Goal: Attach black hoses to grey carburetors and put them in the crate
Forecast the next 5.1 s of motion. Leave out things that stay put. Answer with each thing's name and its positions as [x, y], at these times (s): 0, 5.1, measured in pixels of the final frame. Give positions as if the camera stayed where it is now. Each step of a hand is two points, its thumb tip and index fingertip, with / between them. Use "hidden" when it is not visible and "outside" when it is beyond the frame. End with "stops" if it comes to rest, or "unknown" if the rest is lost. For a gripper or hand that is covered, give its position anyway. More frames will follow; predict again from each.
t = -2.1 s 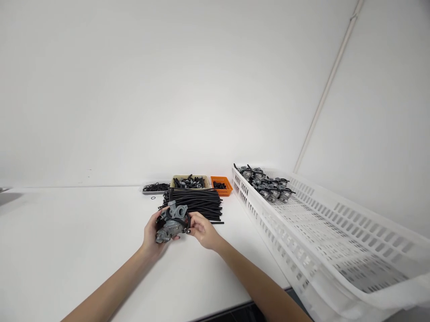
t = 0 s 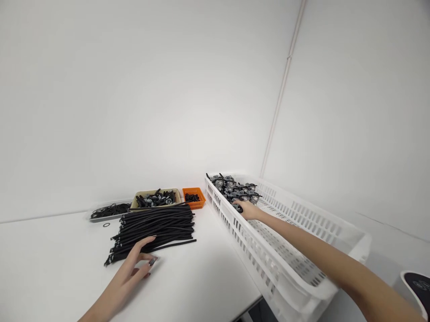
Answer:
grey carburetor with black hose: [238, 206] [250, 206]
right hand: [238, 216]/[233, 206] [257, 208]/[256, 200]

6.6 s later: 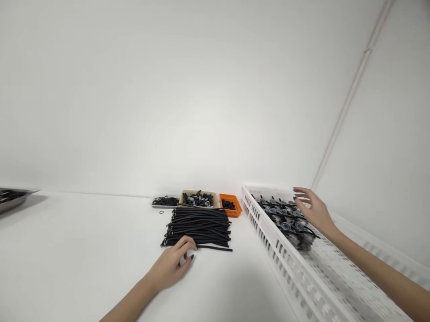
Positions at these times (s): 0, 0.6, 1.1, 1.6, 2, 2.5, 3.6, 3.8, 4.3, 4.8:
left hand: [190, 257]/[197, 253] [160, 225]/[163, 220] [167, 226]/[168, 222] [169, 228]/[172, 223] [172, 232]/[175, 222] [174, 234]/[174, 220] [175, 234]/[175, 220] [175, 235]/[174, 219] [175, 236]/[175, 220] [171, 235]/[171, 227]
right hand: [297, 199]/[294, 191] [203, 219]/[197, 217] [232, 226]/[230, 222] [232, 227]/[230, 223] [232, 227]/[230, 221] stops

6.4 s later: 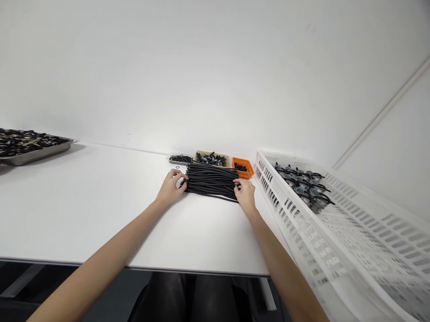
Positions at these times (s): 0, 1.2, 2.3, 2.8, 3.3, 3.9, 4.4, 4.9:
left hand: [185, 182]/[188, 179] [189, 182]/[190, 180] [183, 179]/[188, 175] [182, 176]/[187, 175] [182, 175]/[184, 172] [182, 176]/[183, 171] [184, 178]/[183, 170] [182, 178]/[185, 174]

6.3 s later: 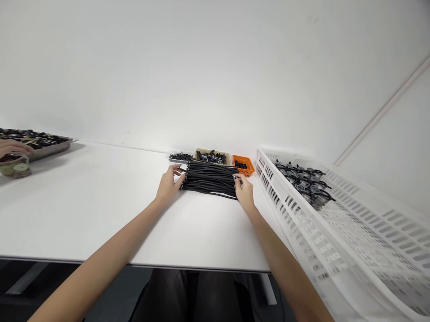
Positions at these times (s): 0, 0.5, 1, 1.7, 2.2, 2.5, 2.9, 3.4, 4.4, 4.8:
left hand: [184, 174]/[181, 166] [182, 174]/[182, 167] [182, 174]/[182, 169] [181, 173]/[182, 171] [183, 174]/[183, 172] stops
right hand: [236, 178]/[232, 176] [237, 177]/[234, 176] [235, 177]/[233, 177] [235, 179]/[232, 177] [238, 177]/[235, 177] [240, 177]/[236, 181] [240, 176]/[238, 185] [240, 175]/[238, 190] [239, 178]/[236, 178] [239, 179]/[236, 178]

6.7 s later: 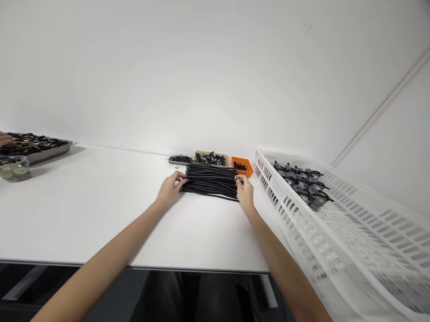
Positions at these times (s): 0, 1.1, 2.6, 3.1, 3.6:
right hand: [239, 179]/[235, 178] [238, 179]/[235, 178] [240, 178]/[237, 186] stops

